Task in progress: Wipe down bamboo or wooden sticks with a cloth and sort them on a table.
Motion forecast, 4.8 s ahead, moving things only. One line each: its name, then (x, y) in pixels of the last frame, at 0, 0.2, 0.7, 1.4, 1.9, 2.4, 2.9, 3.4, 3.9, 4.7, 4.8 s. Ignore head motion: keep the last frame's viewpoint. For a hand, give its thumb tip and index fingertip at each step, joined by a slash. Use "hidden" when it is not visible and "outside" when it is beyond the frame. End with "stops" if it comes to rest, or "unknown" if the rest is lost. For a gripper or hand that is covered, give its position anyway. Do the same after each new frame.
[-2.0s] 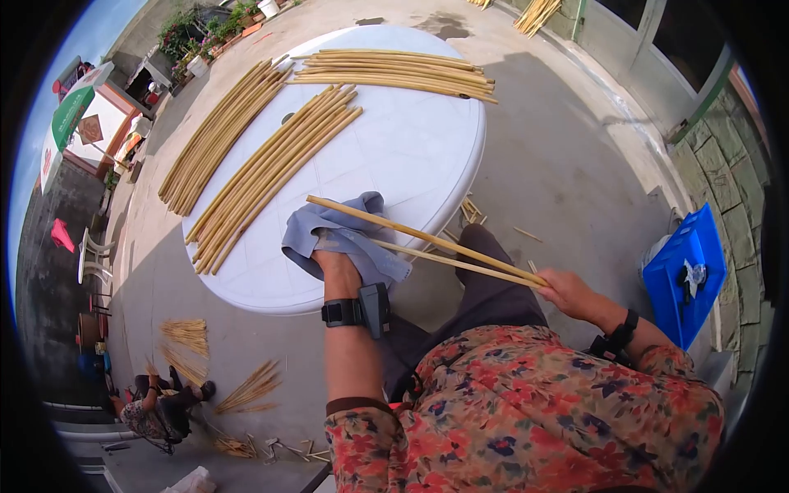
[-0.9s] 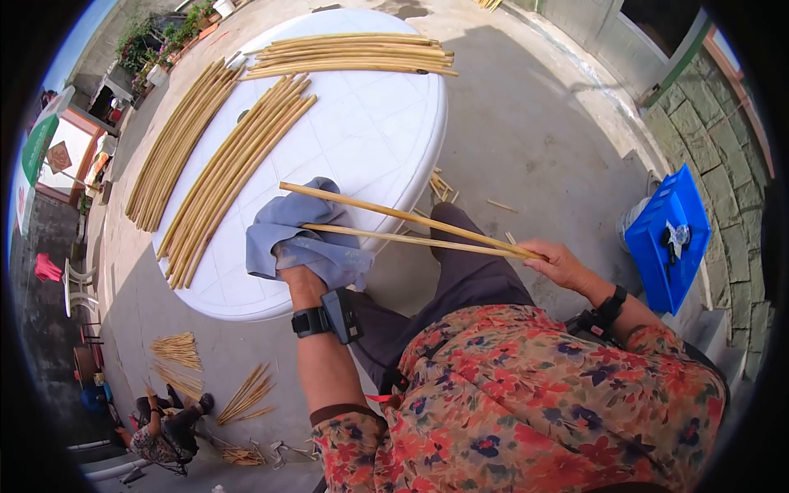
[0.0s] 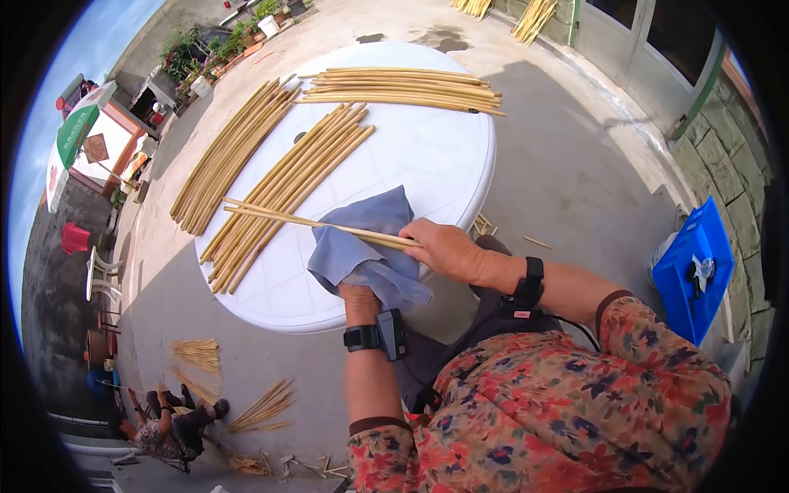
pair of bamboo sticks: (330, 227) (331, 227) (321, 245) (468, 273) (485, 220) (404, 204) (369, 229) (332, 229) (360, 254) (468, 260) (490, 223)
right hand: (409, 249)/(404, 232) (407, 253)/(408, 241) (408, 267)/(406, 254) (570, 294)/(563, 286) (580, 265)/(575, 261) (491, 229)/(479, 209) (457, 245)/(428, 229) (433, 254)/(427, 238) (459, 283)/(454, 267) (555, 295)/(551, 281) (569, 283)/(565, 270)

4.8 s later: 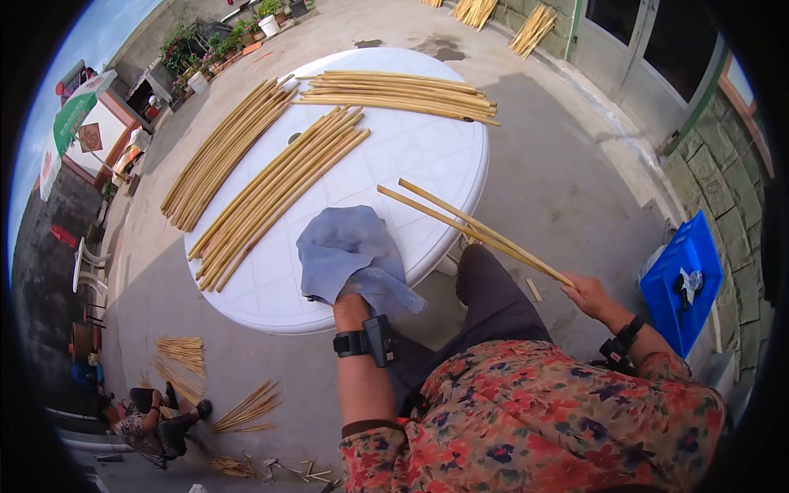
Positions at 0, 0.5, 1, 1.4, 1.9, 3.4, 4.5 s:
blue cloth: hidden hidden (354, 262) (353, 261) (327, 277) (311, 300) (311, 302)
pair of bamboo sticks: (481, 230) (352, 240) (341, 248) (461, 276) (497, 243) (344, 75) (391, 72)
right hand: (559, 290)/(555, 278) (411, 259)/(413, 261) (393, 276)/(395, 274) (532, 293)/(528, 285) (570, 258)/(570, 251) (412, 152)/(415, 161) (460, 89)/(462, 81)

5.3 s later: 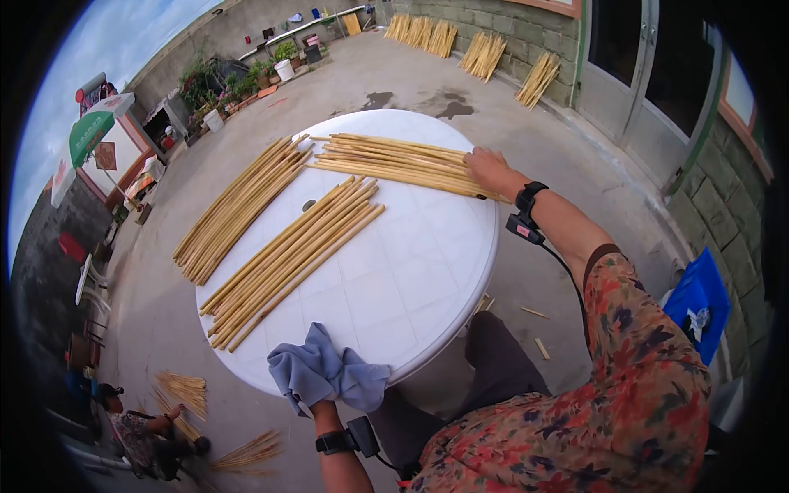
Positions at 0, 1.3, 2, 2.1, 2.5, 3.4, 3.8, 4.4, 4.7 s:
blue cloth: (324, 371) (337, 363) (337, 363) (337, 362) (333, 361) (405, 325) (392, 310) (382, 308) (370, 304)
pair of bamboo sticks: hidden (303, 286) (304, 282) (304, 282) (326, 303) (357, 258) (350, 288) (406, 319) (415, 313)
left hand: (301, 350)/(297, 342) (325, 356)/(318, 350) (325, 355)/(317, 349) (325, 356)/(317, 350) (318, 350)/(310, 344) (405, 312)/(405, 294) (387, 299)/(392, 294) (354, 285)/(363, 283) (348, 281)/(357, 278)
right hand: (470, 168)/(470, 163) (352, 242)/(347, 241) (352, 237)/(347, 235) (355, 239)/(351, 238) (391, 271)/(386, 269) (450, 313)/(447, 304) (421, 334)/(422, 326) (481, 364)/(482, 354) (505, 347)/(492, 342)

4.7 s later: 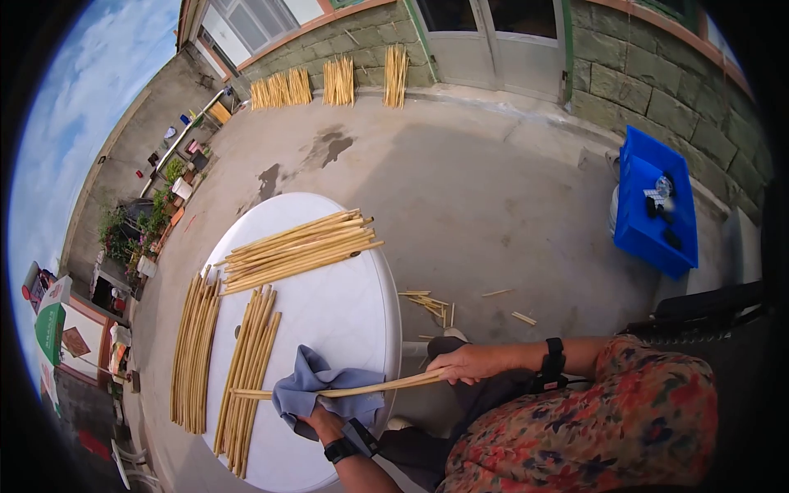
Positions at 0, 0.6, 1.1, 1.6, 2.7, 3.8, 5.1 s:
blue cloth: (320, 391) (318, 381) (318, 387) (311, 403) (321, 403) (354, 381) (336, 397)
pair of bamboo sticks: (345, 391) (343, 375) (340, 392) (332, 409) (375, 379) (288, 369) (315, 342)
left hand: (291, 383)/(299, 376) (291, 380)/(294, 374) (289, 389)/(285, 380) (290, 405)/(279, 401) (289, 414)/(292, 397) (336, 377)/(339, 368) (329, 389)/(325, 384)
right hand: (442, 378)/(431, 376) (428, 343)/(426, 345) (438, 380)/(428, 369) (434, 394)/(433, 384) (485, 371)/(477, 360) (377, 377)/(370, 370) (433, 346)/(416, 335)

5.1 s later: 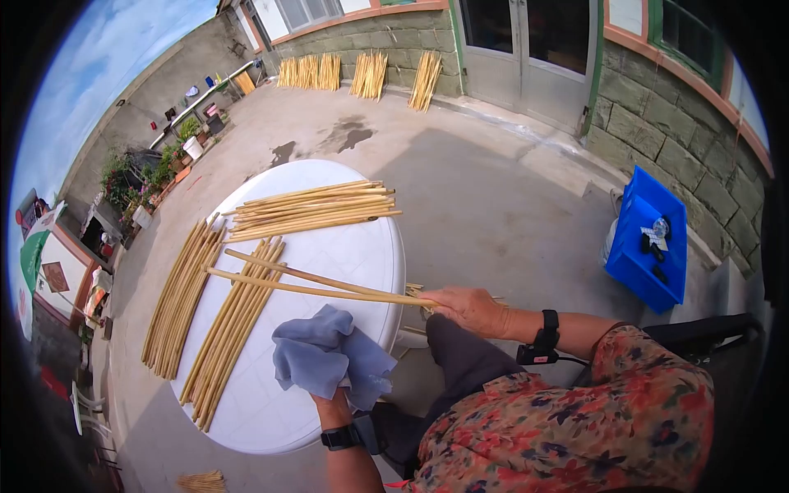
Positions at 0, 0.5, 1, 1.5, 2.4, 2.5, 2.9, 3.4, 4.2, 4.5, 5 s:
blue cloth: (328, 352) (332, 347) (333, 347) (335, 353) (293, 367) (290, 369) (342, 335) (322, 347) (318, 357) (333, 348) (319, 355)
pair of bamboo sticks: (325, 286) (275, 328) (275, 333) (260, 352) (395, 343) (383, 317) (293, 327) (334, 363) (353, 295) (271, 325) (333, 353)
left hand: (323, 343)/(320, 338) (329, 340)/(330, 330) (333, 348)/(330, 340) (310, 335)/(314, 325) (268, 357)/(269, 351) (265, 360)/(265, 353) (337, 333)/(332, 326) (305, 331)/(308, 321) (303, 357)/(301, 347) (336, 347)/(335, 333) (296, 353)/(303, 342)
right hand: (438, 308)/(424, 294) (377, 349)/(349, 340) (382, 354)/(378, 349) (365, 356)/(372, 344) (509, 338)/(510, 333) (508, 331)/(511, 333) (381, 334)/(391, 354) (417, 347)/(429, 364) (463, 319)/(468, 328) (365, 341)/(369, 337) (424, 359)/(427, 357)

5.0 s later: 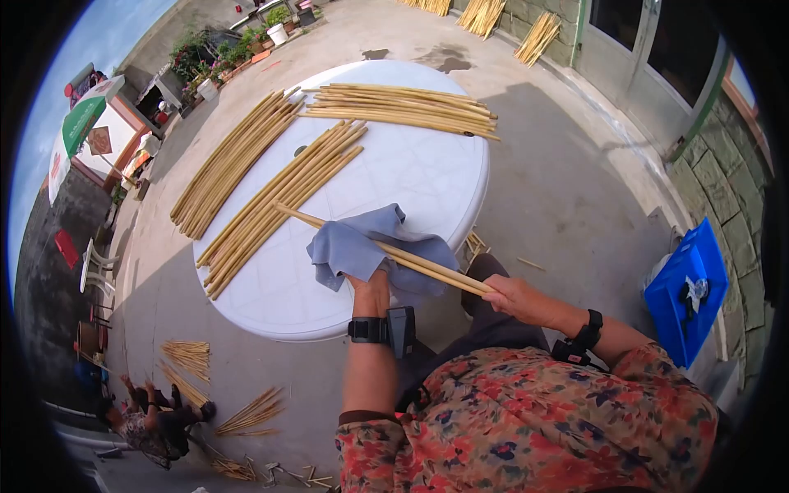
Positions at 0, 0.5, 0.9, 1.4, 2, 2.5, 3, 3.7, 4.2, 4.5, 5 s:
blue cloth: (370, 250) (371, 244) (373, 239) (381, 247) (353, 244) (401, 238) (312, 248) (389, 237) (428, 277) (393, 292) (304, 282)
pair of bamboo sticks: (388, 251) (422, 260) (404, 248) (378, 229) (445, 237) (374, 227) (480, 231) (394, 168) (492, 247) (503, 246) (511, 83)
left hand: (347, 240)/(357, 232) (342, 232)/(351, 225) (355, 238)/(359, 231) (370, 233)/(380, 225) (350, 240)/(349, 231) (382, 229)/(388, 221) (308, 228)/(309, 222) (406, 212)/(398, 204) (464, 259)/(456, 267) (428, 280)/(422, 281) (315, 264)/(309, 254)
right hand: (479, 291)/(480, 290) (523, 305)/(518, 310) (508, 299)/(508, 300) (464, 286)/(464, 275) (543, 305)/(537, 316) (462, 259)/(458, 289) (566, 287)/(558, 311) (467, 270)/(461, 263) (534, 216)/(532, 211) (565, 201)/(562, 194) (594, 185)/(589, 168)

